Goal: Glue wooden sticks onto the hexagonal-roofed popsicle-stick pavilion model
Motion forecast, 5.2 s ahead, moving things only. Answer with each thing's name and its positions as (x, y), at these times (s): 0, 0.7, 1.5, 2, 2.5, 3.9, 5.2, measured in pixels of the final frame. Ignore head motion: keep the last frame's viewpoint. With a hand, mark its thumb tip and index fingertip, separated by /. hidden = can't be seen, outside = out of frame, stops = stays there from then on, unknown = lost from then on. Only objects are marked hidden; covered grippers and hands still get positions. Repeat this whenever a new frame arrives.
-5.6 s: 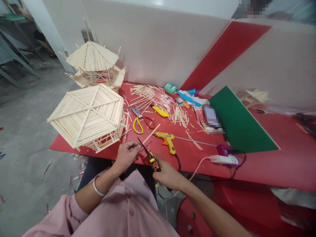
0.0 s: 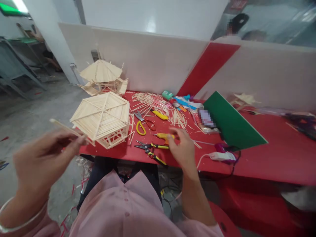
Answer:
yellow hot glue gun: (167, 138) (180, 134) (158, 137) (156, 125) (134, 124) (132, 124) (131, 123)
thin wooden stick: (72, 132) (71, 127) (69, 125) (75, 124) stops
left hand: (88, 135)/(88, 133) (78, 131)/(80, 133) (79, 131)/(80, 129) (80, 126)/(82, 131) stops
right hand: (169, 136)/(168, 132) (177, 141)/(179, 140) (154, 140)/(159, 135) (147, 138)/(158, 120) (135, 133)/(131, 113) (121, 132)/(130, 109) (122, 131)/(130, 109)

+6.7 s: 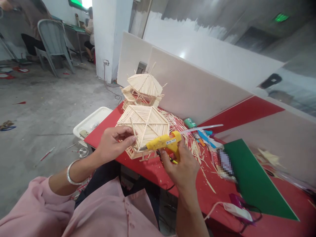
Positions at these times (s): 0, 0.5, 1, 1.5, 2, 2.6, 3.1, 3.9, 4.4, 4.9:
yellow hot glue gun: (167, 142) (167, 140) (167, 141) (165, 140) (161, 136) (159, 136) (160, 135) (161, 133) (158, 136) (161, 133)
thin wooden stick: (134, 132) (134, 133) (135, 132) (137, 132) (140, 132) (144, 133) stops
left hand: (137, 137)/(135, 140) (136, 137)/(135, 140) (137, 137)/(136, 139) (141, 138)/(139, 139) (147, 137)/(139, 137) (150, 138)/(142, 136) stops
right hand: (163, 149)/(178, 134) (164, 145)/(179, 131) (164, 147)/(178, 132) (163, 146)/(176, 130) (162, 143)/(171, 127) (162, 143)/(170, 126) (163, 141)/(171, 125) (164, 140)/(172, 124) (161, 143)/(168, 125) (165, 140)/(173, 124)

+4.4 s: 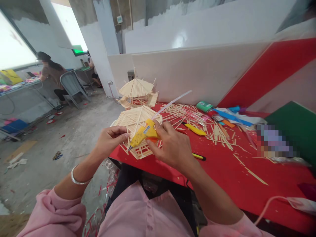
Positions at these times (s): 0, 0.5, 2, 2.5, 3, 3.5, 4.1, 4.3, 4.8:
yellow hot glue gun: (146, 132) (149, 129) (154, 132) (151, 133) (154, 133) (161, 132) (174, 130) (177, 129) (185, 130)
thin wooden stick: (128, 133) (128, 133) (135, 133) (130, 134) (133, 133) (138, 134) (145, 136) (147, 139) (150, 143)
left hand: (132, 136)/(130, 135) (132, 136)/(130, 135) (139, 138)/(135, 138) (132, 139)/(131, 139) (133, 138)/(131, 139) (137, 138)/(135, 139) (141, 139)/(141, 142) (142, 140)/(142, 143) (143, 141)/(144, 145)
right hand: (150, 138)/(154, 119) (153, 134)/(159, 117) (158, 140)/(164, 119) (158, 140)/(161, 118) (161, 139)/(164, 118) (168, 139)/(172, 120) (182, 138)/(185, 120) (185, 137)/(190, 120) (193, 138)/(199, 120)

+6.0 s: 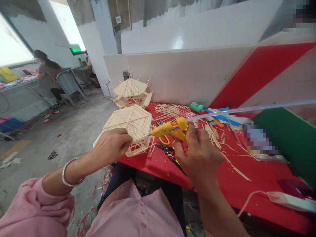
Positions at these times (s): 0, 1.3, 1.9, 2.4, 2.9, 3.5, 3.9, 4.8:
yellow hot glue gun: (174, 129) (181, 155) (184, 158) (186, 159) stops
thin wooden stick: (139, 140) (134, 140) (128, 142) (130, 141) (134, 140) stops
left hand: (128, 140)/(127, 147) (122, 148)/(114, 131) (126, 148)/(118, 141) (124, 146)/(124, 145) (124, 145)/(123, 144) (124, 144)/(124, 142) stops
right hand: (181, 140)/(189, 117) (180, 159)/(187, 154) (140, 138)/(137, 137) (137, 138)/(135, 137) (148, 138)/(146, 136) (148, 137)/(146, 132) (145, 143)/(142, 135) (145, 142)/(142, 135)

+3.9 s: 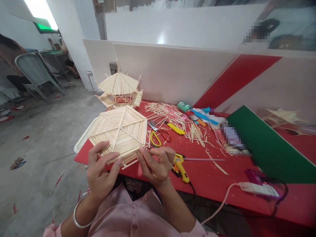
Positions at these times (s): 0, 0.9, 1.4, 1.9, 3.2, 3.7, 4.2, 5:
yellow hot glue gun: (179, 163) (179, 163) (179, 163) (179, 163) (176, 162) (176, 154) (170, 151) (171, 158)
left hand: (117, 157)/(118, 155) (118, 156)/(118, 156) (127, 155)/(128, 152) (143, 147)/(144, 146) (142, 146)/(143, 147) (141, 147)/(143, 147) stops
right hand: (142, 154)/(140, 148) (141, 153)/(140, 147) (154, 147)/(151, 137) (149, 143)/(145, 141) (177, 168)/(176, 167) (178, 166)/(174, 161) (174, 162)/(172, 153) (175, 167)/(171, 163)

